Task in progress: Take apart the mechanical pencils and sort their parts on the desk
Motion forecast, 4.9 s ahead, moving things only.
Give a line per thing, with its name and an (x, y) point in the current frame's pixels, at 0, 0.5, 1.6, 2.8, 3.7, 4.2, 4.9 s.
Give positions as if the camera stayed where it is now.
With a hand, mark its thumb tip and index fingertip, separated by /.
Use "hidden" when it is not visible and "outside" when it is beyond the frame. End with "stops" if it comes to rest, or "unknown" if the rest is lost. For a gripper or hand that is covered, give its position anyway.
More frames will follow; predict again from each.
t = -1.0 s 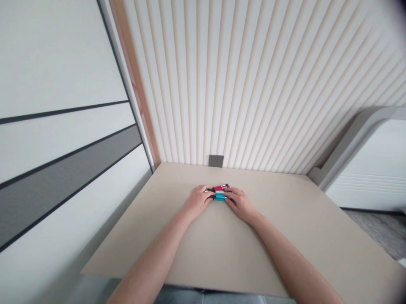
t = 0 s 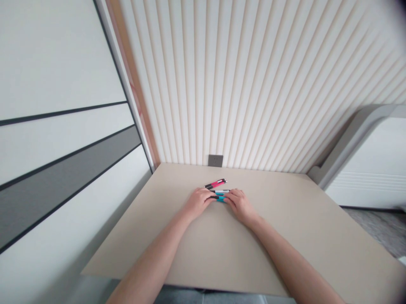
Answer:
left hand: (216, 199)/(218, 198) (215, 198)/(218, 194) (215, 197)/(217, 197) (214, 196)/(214, 194) (209, 192)/(209, 190) stops
right hand: (225, 199)/(223, 200) (227, 198)/(226, 200) (229, 197)/(225, 195) (231, 193)/(228, 186) (223, 193)/(221, 188) (238, 190)/(235, 199) (237, 191)/(238, 202)

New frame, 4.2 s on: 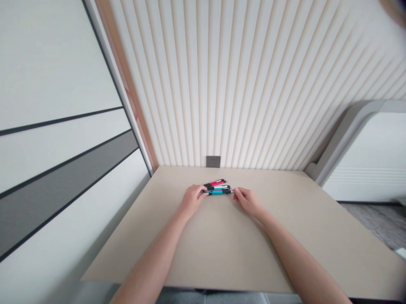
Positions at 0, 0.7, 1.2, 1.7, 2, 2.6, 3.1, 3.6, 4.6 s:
turquoise pencil barrel: (214, 192) (216, 192) (215, 190) (215, 191) (215, 191) (214, 190) (214, 190) (214, 189) (206, 181)
black pencil grip: (226, 192) (228, 192) (227, 191) (227, 190) (227, 190) (226, 190) (226, 189) (225, 189) (218, 177)
small metal cone tip: (233, 192) (234, 192) (233, 191) (233, 190) (233, 190) (234, 187) (248, 192) (249, 194) (249, 199)
left hand: (206, 193)/(206, 192) (207, 194)/(209, 192) (206, 192)/(207, 190) (206, 192)/(207, 190) (206, 192)/(207, 190) (205, 191)/(207, 189) (205, 191)/(207, 189) (205, 191)/(206, 189) (199, 184)/(200, 183)
right hand: (235, 190)/(233, 199) (234, 191)/(236, 201) (235, 189)/(234, 198) (233, 192)/(232, 196) (233, 191)/(232, 193) (236, 189)/(233, 187) (254, 195)/(248, 195) (248, 197)/(246, 193) (209, 189)/(211, 178)

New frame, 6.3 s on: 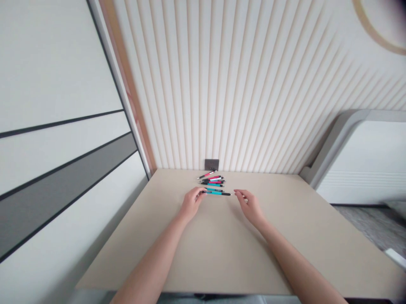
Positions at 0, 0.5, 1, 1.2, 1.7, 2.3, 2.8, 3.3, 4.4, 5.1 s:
turquoise pencil barrel: (214, 193) (218, 198) (219, 198) (218, 199) (218, 198) (219, 200) (220, 202) (219, 200) stops
black pencil grip: (226, 194) (230, 200) (230, 199) (231, 200) (230, 199) (232, 202) (232, 202) (232, 201) stops
left hand: (206, 193)/(207, 192) (209, 197)/(212, 195) (210, 199)/(213, 198) (210, 199)/(212, 199) (210, 199)/(211, 198) (211, 200)/(213, 199) (212, 203)/(213, 203) (209, 199)/(212, 198) stops
right hand: (238, 192)/(233, 192) (235, 197)/(234, 210) (235, 199)/(233, 207) (236, 200)/(235, 209) (235, 200)/(233, 205) (235, 199)/(236, 212) (236, 201)/(237, 211) (237, 197)/(235, 209) (238, 197)/(237, 209) (238, 197)/(235, 206)

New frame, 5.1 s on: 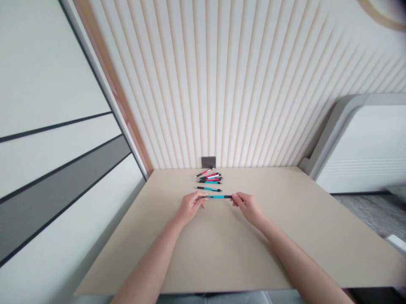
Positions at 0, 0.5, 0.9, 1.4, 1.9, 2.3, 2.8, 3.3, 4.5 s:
right hand: (235, 194)/(232, 203) (233, 196)/(231, 205) (234, 200)/(229, 199) (230, 202)/(228, 213) (231, 201)/(227, 206) (230, 200)/(225, 196) (230, 200)/(227, 198) stops

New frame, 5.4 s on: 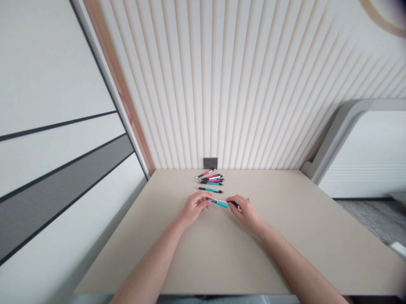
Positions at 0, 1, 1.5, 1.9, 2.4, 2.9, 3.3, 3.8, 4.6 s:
turquoise pencil barrel: (219, 203) (213, 197) (214, 198) (214, 197) (213, 196) (212, 202) (216, 205) (219, 212) (203, 189)
black pencil grip: (234, 203) (234, 205) (235, 214) stops
thin white refill tube: (221, 201) (224, 200) (226, 201) (226, 200) (224, 197) (217, 199) (216, 207) stops
left hand: (210, 201)/(213, 200) (204, 196)/(206, 194) (205, 197)/(207, 195) (205, 197)/(207, 195) (205, 196)/(206, 194) (207, 202)/(209, 203) (211, 205)/(211, 207) (214, 207)/(214, 211) (199, 190)/(200, 187)
right hand: (231, 204)/(225, 203) (235, 207)/(230, 207) (233, 200)/(230, 202) (232, 201)/(229, 203) (233, 202)/(234, 205) (240, 199)/(237, 202) (234, 212)/(234, 211) (237, 201)/(234, 198) (228, 211)/(225, 209)

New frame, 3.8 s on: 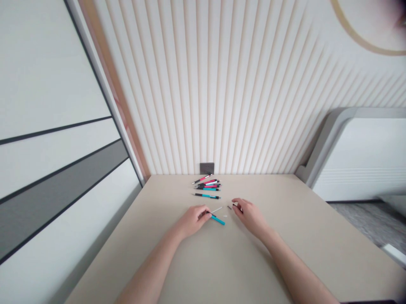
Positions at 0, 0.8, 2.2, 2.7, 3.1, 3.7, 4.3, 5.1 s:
turquoise pencil barrel: (216, 220) (200, 196) (183, 214) (183, 213) (182, 213) (182, 213) (182, 210) (182, 209)
black pencil grip: (232, 220) (231, 219) (234, 214) (234, 214) (234, 214) (234, 214) (234, 214) (232, 210)
left hand: (212, 215)/(212, 218) (196, 197)/(197, 194) (186, 202)/(189, 199) (184, 201)/(186, 201) (184, 201)/(186, 198) (185, 201)/(186, 199) (182, 198)/(186, 195) (211, 218)/(218, 222)
right hand: (235, 207)/(231, 204) (226, 218)/(223, 216) (207, 211)/(204, 213) (191, 211)/(189, 213) (191, 211)/(190, 210) (192, 210)/(190, 211) (192, 210)/(191, 209) (230, 210)/(227, 209)

